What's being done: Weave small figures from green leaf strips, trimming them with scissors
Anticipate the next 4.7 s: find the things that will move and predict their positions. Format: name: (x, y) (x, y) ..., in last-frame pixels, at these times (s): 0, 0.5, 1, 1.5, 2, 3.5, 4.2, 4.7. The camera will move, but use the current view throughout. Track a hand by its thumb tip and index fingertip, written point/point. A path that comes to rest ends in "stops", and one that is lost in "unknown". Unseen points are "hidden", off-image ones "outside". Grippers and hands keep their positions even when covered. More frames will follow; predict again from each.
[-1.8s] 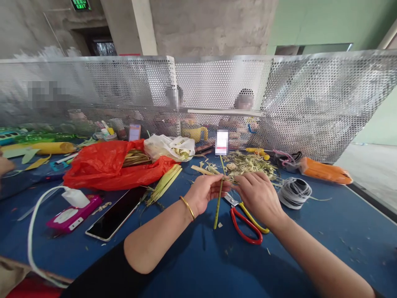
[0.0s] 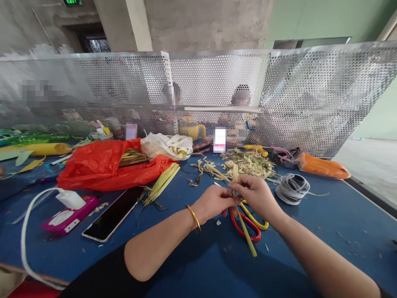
woven green leaf strips: (235, 195) (236, 198) (235, 201) (233, 200) (226, 193) (221, 181) (223, 186) (223, 190)
left hand: (243, 201)/(239, 211) (241, 207)/(237, 215) (246, 210)/(238, 220) (245, 207)/(242, 216) (234, 188)/(230, 197) (219, 172)/(226, 178) (227, 181)/(229, 189) (228, 188)/(230, 195)
right hand: (231, 184)/(239, 194) (233, 183)/(241, 194) (231, 184)/(238, 194) (231, 183)/(238, 194) (235, 187)/(234, 193) (228, 189)/(227, 185) (238, 176)/(237, 182) (238, 182)/(238, 186)

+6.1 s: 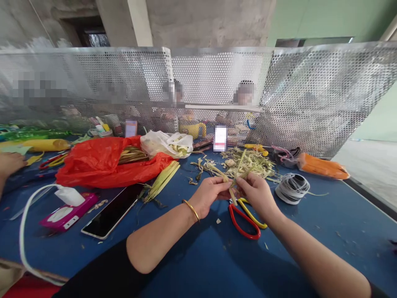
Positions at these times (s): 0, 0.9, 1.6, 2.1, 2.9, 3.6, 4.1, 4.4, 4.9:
woven green leaf strips: (231, 184) (222, 182) (232, 183) (227, 185) (223, 182) (227, 184) (227, 184) (228, 186) (232, 194)
left hand: (236, 183)/(238, 183) (227, 184)/(222, 180) (236, 187)/(232, 185) (227, 184)/(225, 183) (223, 181)/(221, 180) (230, 188)/(225, 184) (229, 186)/(225, 184) (229, 189)/(224, 185) (237, 198)/(234, 198)
right hand: (235, 176)/(242, 187) (230, 189)/(223, 191) (235, 183)/(244, 192) (247, 186)/(234, 188) (246, 187)/(230, 185) (236, 180)/(240, 188) (238, 189)/(241, 194) (238, 189)/(240, 194) (232, 188)/(235, 191)

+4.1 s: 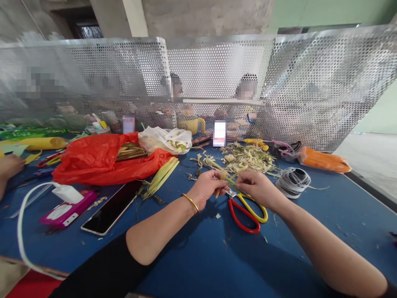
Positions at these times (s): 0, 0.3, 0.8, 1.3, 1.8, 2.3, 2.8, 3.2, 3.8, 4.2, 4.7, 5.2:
woven green leaf strips: (226, 180) (228, 181) (232, 189) (237, 200) (236, 199) (226, 185) (224, 182) (228, 183) (226, 184) (224, 183) (220, 197) (222, 202)
left hand: (229, 181)/(224, 180) (228, 184)/(224, 181) (237, 193)/(233, 193) (238, 207)/(241, 211) (246, 207)/(242, 211) (232, 188)/(229, 193) (235, 187)/(229, 191) (237, 188)/(233, 189) (233, 184)/(232, 185) (229, 183)/(230, 186) (229, 198)/(225, 200) (223, 190)/(226, 206)
right hand: (237, 185)/(241, 189) (237, 184)/(239, 190) (231, 183)/(234, 186) (232, 180)/(240, 185) (235, 172)/(239, 177) (235, 180)/(234, 185) (227, 199)/(222, 200) (228, 197)/(227, 204) (222, 215)/(221, 219) (225, 206)/(218, 196) (227, 206)/(229, 215) (230, 190)/(228, 198)

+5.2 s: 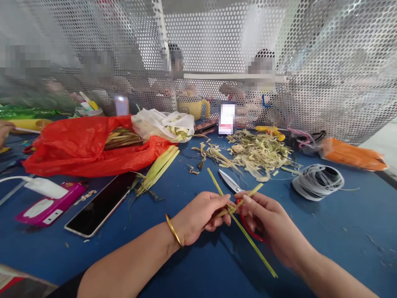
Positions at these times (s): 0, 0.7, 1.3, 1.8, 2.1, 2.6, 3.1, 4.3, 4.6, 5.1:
woven green leaf strips: (231, 209) (239, 234) (239, 228) (233, 205) (234, 209) (227, 200) (223, 197) (237, 198) (234, 207) (232, 210)
left hand: (233, 194)/(236, 213) (252, 224)/(252, 245) (248, 216)/(248, 234) (243, 213)/(245, 214) (247, 217)/(247, 215) (231, 198)/(236, 200) (229, 192)/(231, 198) (219, 177)/(220, 181) (237, 201)/(239, 216) (240, 204)/(240, 215)
right hand: (242, 196)/(238, 203) (257, 187)/(255, 179) (252, 198)/(249, 194) (229, 239)/(229, 245) (231, 252)/(234, 259) (231, 237)/(229, 213) (241, 208)/(243, 220) (258, 199)/(244, 198) (252, 208)/(240, 206) (246, 206)/(238, 206)

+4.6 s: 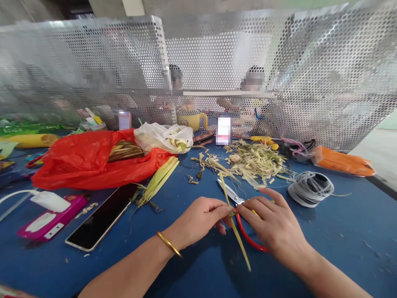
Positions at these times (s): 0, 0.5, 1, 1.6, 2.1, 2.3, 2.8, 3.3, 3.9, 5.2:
woven green leaf strips: (232, 214) (231, 217) (238, 230) (228, 215) (229, 216) (230, 213) (221, 203) (234, 215) (234, 213) (230, 217)
left hand: (234, 207)/(237, 223) (237, 211)/(238, 222) (245, 229)/(240, 255) (234, 209)/(241, 212) (238, 218)/(244, 215) (235, 211)/(241, 210) (225, 203)/(227, 200) (238, 217)/(242, 218) (238, 215)/(234, 210) (234, 214)/(226, 212)
right hand: (248, 214)/(238, 213) (243, 212)/(236, 213) (244, 209)/(245, 216) (237, 229)/(230, 229) (227, 240)/(221, 243) (237, 211)/(239, 217) (236, 220)/(229, 211) (241, 213)/(237, 218) (238, 210)/(242, 220) (235, 219)/(236, 234)

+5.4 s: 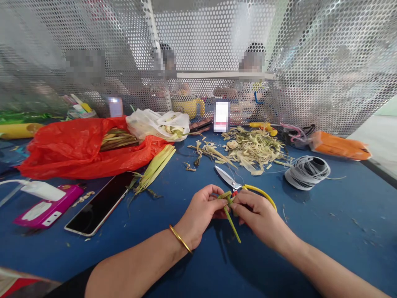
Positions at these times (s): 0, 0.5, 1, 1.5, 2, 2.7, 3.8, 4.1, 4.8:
woven green leaf strips: (228, 201) (233, 213) (240, 222) (237, 225) (237, 223) (230, 201) (228, 202) (234, 208) (224, 201)
left hand: (232, 201)/(225, 199) (237, 218)/(242, 219) (246, 228)/(245, 234) (246, 231)/(239, 237) (246, 231)/(239, 240) (240, 205)/(234, 212) (233, 189)/(236, 204) (242, 208)/(239, 216) (234, 197)/(228, 202)
right hand: (232, 203)/(233, 217) (230, 201)/(234, 209) (241, 184)/(247, 198) (238, 187)/(240, 198) (242, 185)/(245, 193) (221, 233)/(216, 224) (243, 183)/(243, 193) (237, 189)/(238, 203) (230, 208)/(237, 222)

